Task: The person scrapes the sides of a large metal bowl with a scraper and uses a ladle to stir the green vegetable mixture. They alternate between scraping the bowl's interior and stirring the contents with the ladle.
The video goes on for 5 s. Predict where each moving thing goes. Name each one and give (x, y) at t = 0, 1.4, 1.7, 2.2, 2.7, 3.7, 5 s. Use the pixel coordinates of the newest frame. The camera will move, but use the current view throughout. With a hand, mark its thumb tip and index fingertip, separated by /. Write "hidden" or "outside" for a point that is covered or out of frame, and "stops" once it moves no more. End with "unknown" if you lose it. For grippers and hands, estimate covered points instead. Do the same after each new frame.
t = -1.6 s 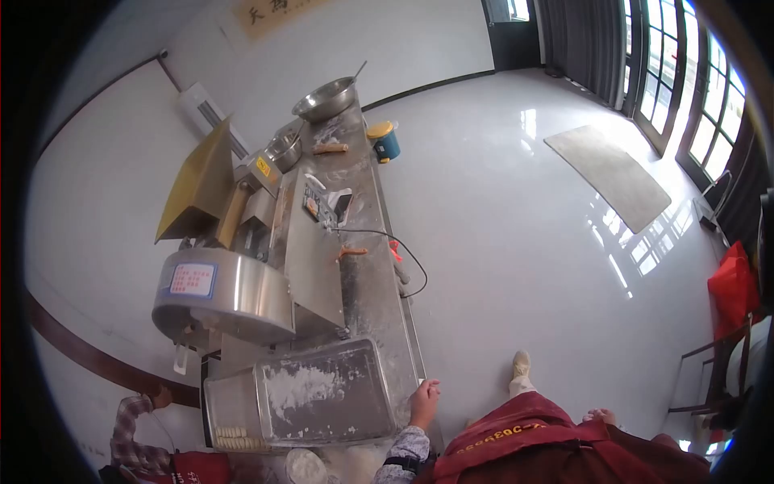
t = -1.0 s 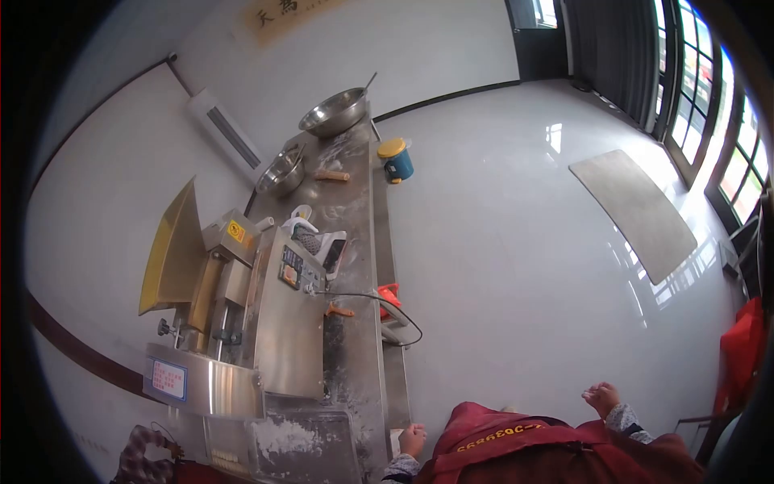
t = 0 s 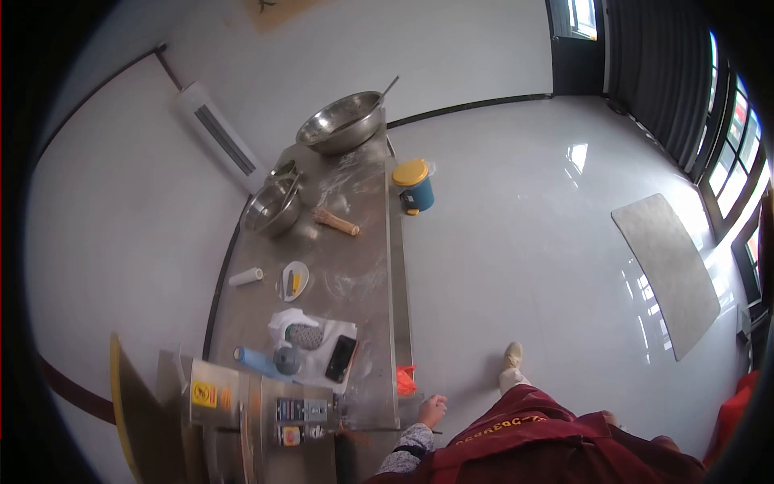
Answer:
left hand: (442, 404)/(443, 401) (382, 237)/(385, 238) (378, 234)/(380, 235) (374, 230)/(374, 232) (374, 219)/(373, 221) (401, 186)/(399, 189) (433, 207)/(432, 213)
right hand: (599, 410)/(597, 417) (502, 218)/(500, 220) (501, 200)/(500, 202) (445, 150)/(446, 152) (419, 145)/(421, 147) (402, 129)/(396, 127) (388, 154)/(387, 157)

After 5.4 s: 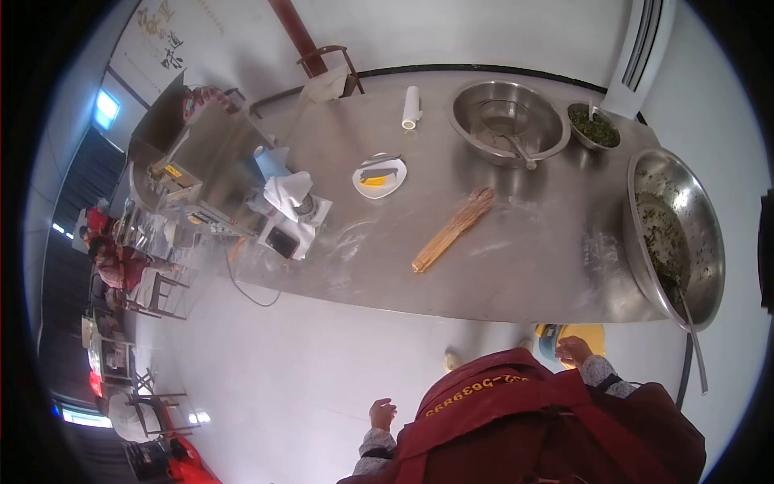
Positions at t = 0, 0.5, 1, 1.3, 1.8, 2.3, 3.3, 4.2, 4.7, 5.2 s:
yellow and white scraper: (375, 183) (375, 183) (375, 183) (375, 183) (382, 184) (389, 171) (650, 325) (711, 308) (703, 309) (699, 307)
left hand: (388, 405)/(390, 400) (388, 359)/(392, 354) (371, 236)/(370, 230) (372, 198)/(371, 187) (378, 185)/(378, 181) (387, 179)/(384, 176) (642, 324)/(644, 322) (711, 302)/(707, 300) (704, 303)/(703, 301) (698, 295)/(697, 296)
right hand: (561, 344)/(559, 341) (558, 355)/(556, 351) (560, 331)/(558, 330) (563, 350)/(561, 349) (521, 399)/(520, 398) (510, 396)/(510, 394) outside outside (635, 480)/(633, 478) (679, 417)/(676, 416)

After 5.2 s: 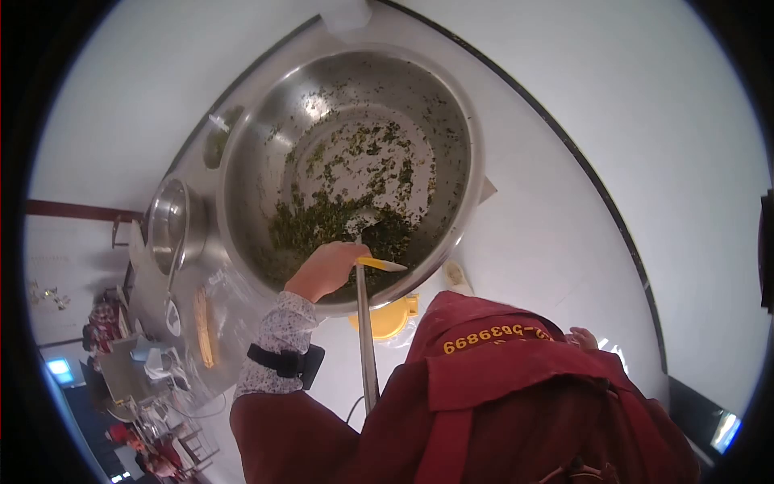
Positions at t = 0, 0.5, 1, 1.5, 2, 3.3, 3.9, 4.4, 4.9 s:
yellow and white scraper: (381, 264) (379, 267) (410, 222) (430, 193) (444, 177) (443, 121) (418, 110) (400, 102) (431, 139)
left hand: (352, 260)/(362, 254) (353, 275)/(364, 266) (394, 231)/(399, 228) (417, 211)/(422, 203) (431, 196)/(438, 178) (447, 129)/(441, 128) (388, 117)/(389, 125) (403, 107)/(401, 112) (432, 149)/(427, 147)
right hand: (573, 331)/(571, 327) (567, 250)/(564, 251) (567, 206)/(563, 208) (563, 176)/(560, 180) (563, 171)/(560, 175) (425, 55)/(418, 56) (425, 55)/(421, 56) stops

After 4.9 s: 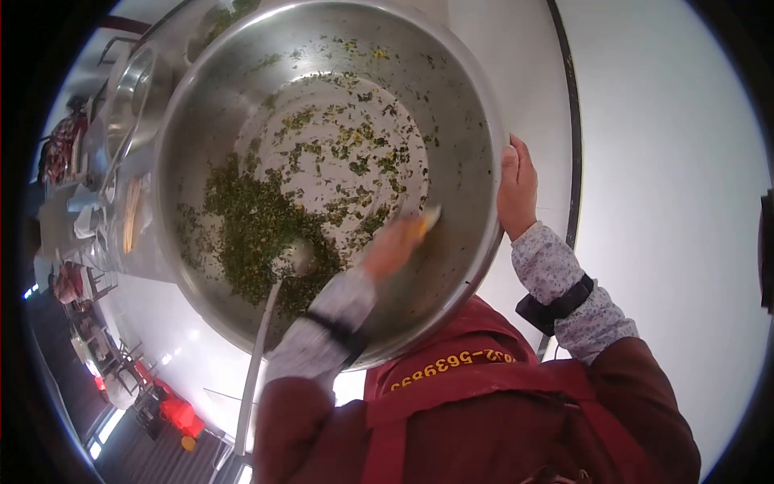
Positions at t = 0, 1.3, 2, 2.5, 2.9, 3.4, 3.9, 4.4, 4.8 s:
yellow and white scraper: (427, 221) (416, 244) (433, 262) (453, 214) (445, 124) (410, 109) (381, 85) (389, 75) (459, 126)
left hand: (417, 235)/(416, 220) (402, 252)/(407, 239) (418, 267)/(427, 249) (444, 230)/(448, 211) (442, 143)/(444, 129) (412, 127)/(409, 120) (392, 93)/(385, 92) (399, 85)/(389, 80) (462, 148)/(455, 131)
right hand: (509, 148)/(504, 137) (508, 149)/(505, 137) (513, 149)/(508, 140) (512, 151)/(500, 142) (503, 149)/(496, 139) (504, 141)/(487, 149) outside/(395, 6) outside/(405, 12) outside/(402, 16)

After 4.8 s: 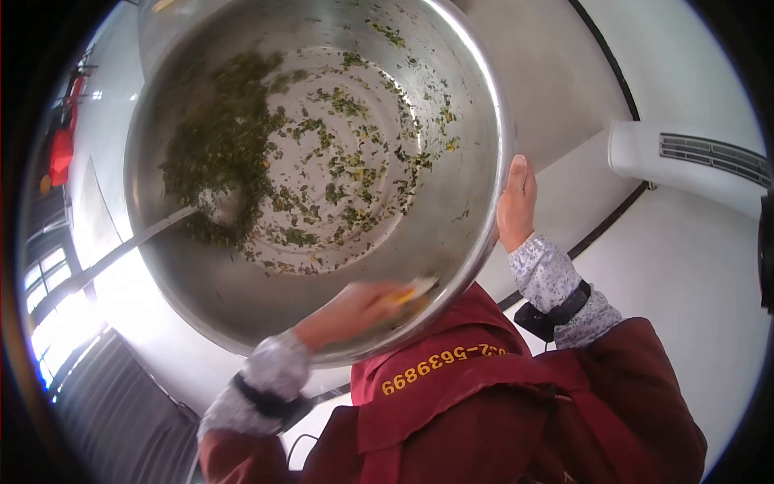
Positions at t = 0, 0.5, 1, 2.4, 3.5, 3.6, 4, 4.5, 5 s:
yellow and white scraper: (415, 289) (412, 283) (407, 289) (417, 109) (454, 103) (447, 102) (436, 115) (436, 61) (424, 50)
left hand: (396, 306)/(409, 286) (395, 283)/(405, 269) (394, 299)/(401, 280) (414, 122)/(412, 116) (450, 121)/(449, 110) (445, 118)/(443, 108) (429, 123)/(429, 122) (435, 76)/(427, 65) (419, 54)/(414, 47)
right hand: (520, 158)/(504, 168) (516, 159)/(496, 158) (517, 160)/(492, 154) (519, 161)/(495, 159) outside outside outside stops

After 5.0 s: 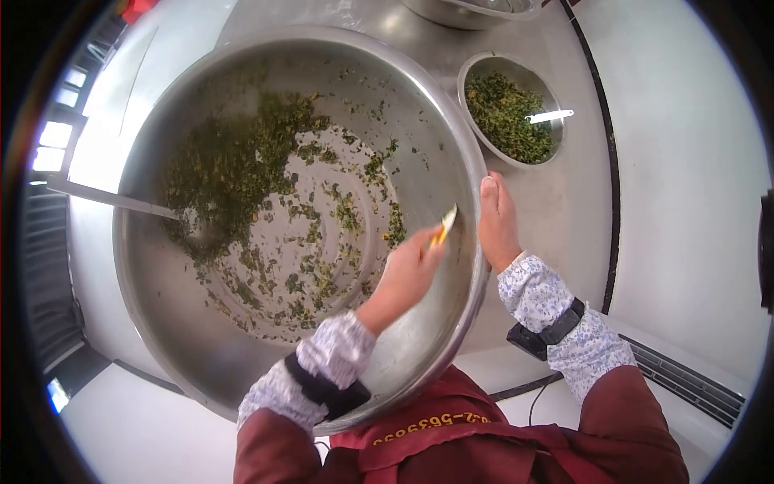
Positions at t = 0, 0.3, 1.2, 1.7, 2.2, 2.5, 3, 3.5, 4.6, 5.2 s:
yellow and white scraper: (444, 226) (418, 171) (369, 93) (406, 129) (411, 140) (389, 127) (416, 174) (379, 160) (402, 277) (406, 230)
left hand: (436, 230)/(438, 215) (411, 186)/(409, 178) (372, 110)/(367, 101) (393, 135)/(389, 130) (406, 153)/(397, 145) (390, 144)/(384, 138) (412, 178)/(403, 172) (379, 169)/(374, 162) (395, 293)/(394, 277) (408, 244)/(398, 236)

